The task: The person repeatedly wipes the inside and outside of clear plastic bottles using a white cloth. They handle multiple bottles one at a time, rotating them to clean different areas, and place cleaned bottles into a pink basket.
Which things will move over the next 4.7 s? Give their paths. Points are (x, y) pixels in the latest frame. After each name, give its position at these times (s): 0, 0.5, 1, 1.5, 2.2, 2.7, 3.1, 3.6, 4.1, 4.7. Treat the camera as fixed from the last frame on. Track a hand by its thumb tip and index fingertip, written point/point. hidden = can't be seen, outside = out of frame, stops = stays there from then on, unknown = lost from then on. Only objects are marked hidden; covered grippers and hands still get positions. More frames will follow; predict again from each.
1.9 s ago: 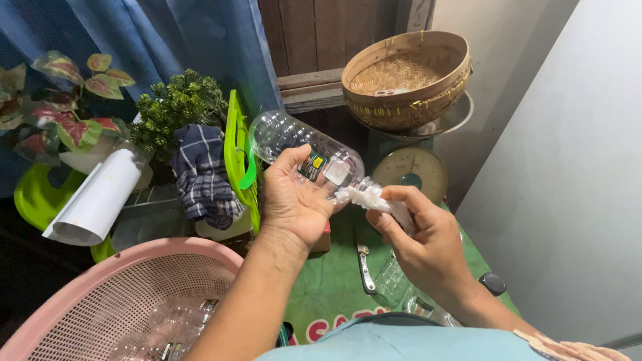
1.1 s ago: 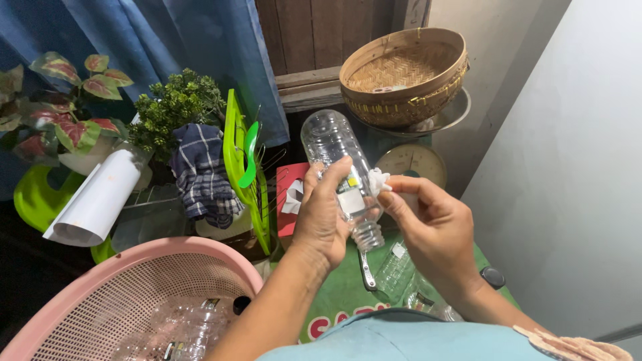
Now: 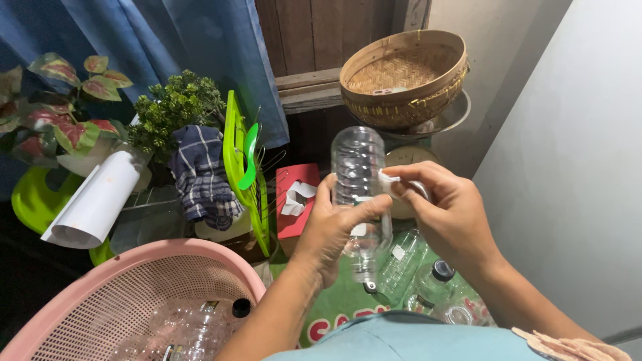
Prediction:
clear plastic bottle with label: (360, 196) (372, 201) (361, 175) (375, 206) (345, 207) (316, 183) (355, 215) (290, 252) (186, 312) (155, 343)
white wiping cloth: (393, 182) (390, 155) (351, 203) (398, 153) (365, 200) (373, 248) (418, 262) (368, 291) outside (224, 355)
left hand: (384, 202)/(354, 174) (399, 223)/(372, 177) (380, 210)/(339, 158) (401, 228)/(374, 181) (349, 196)/(349, 193) (325, 183)/(312, 166) (382, 251)/(329, 207) (325, 311)/(271, 261) (199, 351)/(135, 320) outside/(118, 343)
right hand: (400, 192)/(383, 175) (396, 167)/(384, 147) (371, 215)/(350, 203) (406, 157)/(399, 142) (379, 213)/(366, 198) (379, 243)/(367, 237) (417, 236)/(397, 236) (337, 290)/(324, 273) (225, 354)/(217, 332) (217, 354)/(211, 339)

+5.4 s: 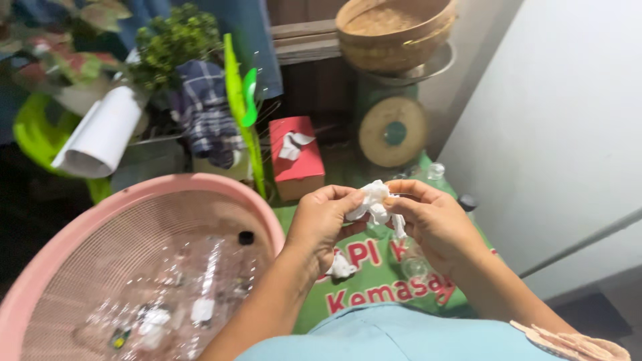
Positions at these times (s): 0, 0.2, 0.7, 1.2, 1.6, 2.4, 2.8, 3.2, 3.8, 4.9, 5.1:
white wiping cloth: (376, 204) (408, 188) (471, 178) (486, 170) (476, 155) (512, 159) (521, 157) (493, 144) (464, 126) (463, 132) (460, 129)
clear plastic bottle with label: (415, 269) (415, 269) (415, 269) (415, 269) (415, 269) (441, 243) (428, 240) (401, 124) (442, 101) (348, 86) (346, 82)
left hand: (363, 191)/(362, 196) (382, 178)/(382, 181) (422, 150)/(417, 152) (484, 164)/(473, 168) (444, 144)/(439, 144) (448, 245)/(453, 226) (428, 195)/(424, 196) (366, 156)/(372, 159) (425, 136)/(383, 93) (364, 71)/(345, 76) (361, 65)/(345, 71)
right hand: (391, 199)/(385, 190) (433, 187)/(429, 182) (507, 171)/(485, 163) (511, 160)/(503, 158) (528, 136)/(514, 134) (523, 152)/(508, 143) (533, 148)/(524, 135) (501, 156)/(482, 129) (434, 147)/(439, 115) (473, 118)/(470, 108) (468, 119)/(470, 105)

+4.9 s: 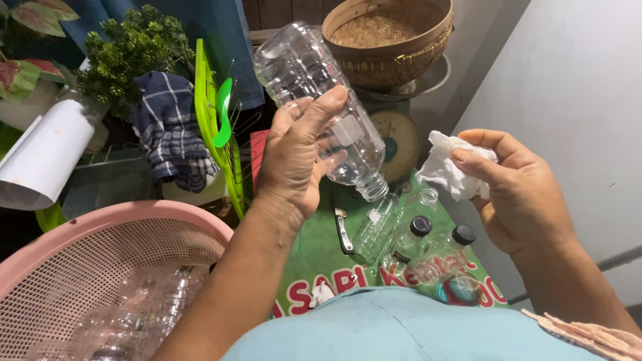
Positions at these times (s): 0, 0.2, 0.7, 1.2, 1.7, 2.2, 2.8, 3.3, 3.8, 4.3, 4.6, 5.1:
white wiping cloth: (452, 167) (448, 165) (376, 134) (294, 171) (313, 179) (315, 183) (379, 184) (426, 163) (429, 174) (374, 191) (366, 194) (366, 201)
clear plastic bottle with label: (323, 108) (319, 104) (357, 112) (291, 166) (312, 173) (314, 177) (359, 171) (318, 128) (305, 102) (364, 78) (359, 85) (367, 90)
small crumpled white tissue: (321, 295) (321, 295) (321, 295) (315, 297) (364, 265) (349, 273) (364, 288) stops
left hand: (334, 99)/(319, 98) (330, 92)/(318, 93) (364, 108)/(356, 85) (313, 165)/(289, 147) (329, 173)/(304, 161) (332, 176)/(308, 162) (358, 166)/(359, 156) (302, 101)/(321, 110) (287, 63)/(304, 84) (397, 91)/(351, 48) (395, 99)/(349, 55) (403, 115)/(359, 64)
right hand: (463, 153)/(460, 139) (458, 154)/(460, 136) (401, 120)/(387, 104) (323, 328)/(305, 313) (358, 282)/(359, 268) (346, 295)/(345, 284) (414, 169)/(383, 173) (435, 161)/(421, 150) (432, 175)/(428, 160) (396, 195)/(375, 181) (390, 199)/(370, 188) (385, 204)/(367, 190)

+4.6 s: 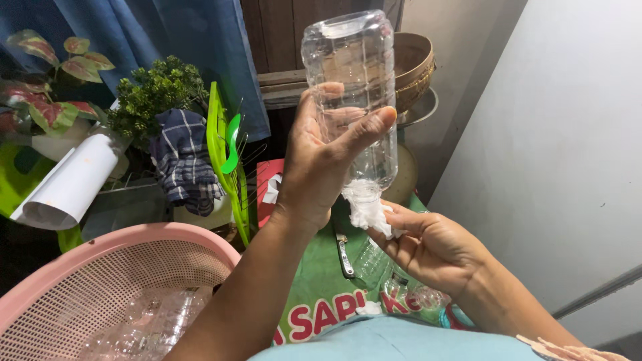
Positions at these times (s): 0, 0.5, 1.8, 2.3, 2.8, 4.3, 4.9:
clear plastic bottle with label: (353, 105) (361, 110) (358, 112) (352, 110) (354, 114) (308, 145) (331, 154)
left hand: (386, 117)/(347, 84) (394, 131)/(356, 91) (385, 132)/(353, 95) (378, 127)/(349, 92) (382, 128)/(351, 94) (300, 120)/(312, 141) (331, 132)/(333, 146)
right hand: (390, 213)/(372, 205) (386, 218)/(369, 207) (379, 219)/(366, 212) (378, 220)/(368, 214) (379, 217)/(367, 212) (373, 231)/(366, 187) (364, 218)/(353, 204)

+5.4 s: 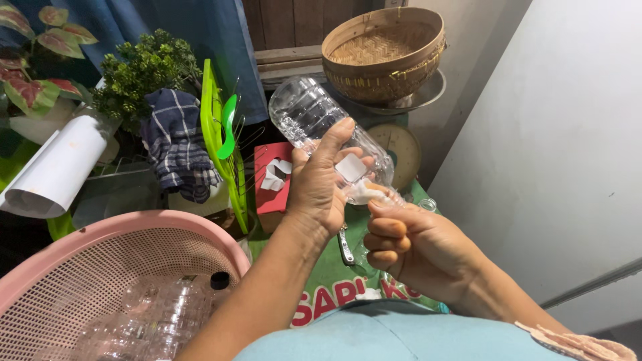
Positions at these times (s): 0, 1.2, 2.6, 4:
clear plastic bottle with label: (333, 138) (337, 147) (340, 145) (342, 150)
left hand: (346, 129)/(331, 135) (357, 132)/(329, 141) (352, 128)/(331, 125) (335, 151)/(337, 131)
right hand: (377, 200)/(390, 216) (372, 207)/(354, 203) (370, 224)/(355, 201) (396, 199)/(435, 221)

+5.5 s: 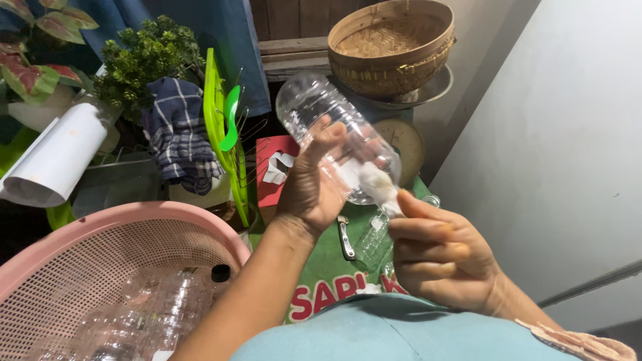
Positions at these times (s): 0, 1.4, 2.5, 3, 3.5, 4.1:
white wiping cloth: (380, 188) (170, 287) (391, 179) (377, 178) (384, 174) (361, 183)
clear plastic bottle with label: (339, 138) (366, 140) (320, 160) (323, 160) (334, 160) (338, 146)
left hand: (336, 133)/(337, 118) (391, 128)/(349, 120) (309, 125)/(324, 149) (315, 125)/(329, 149) (324, 125)/(339, 150) (343, 117)/(337, 130)
right hand: (403, 191)/(445, 227) (255, 281)/(207, 263) (402, 183)/(397, 177) (391, 185)/(390, 178) (401, 183)/(402, 176) (373, 204)/(367, 179)

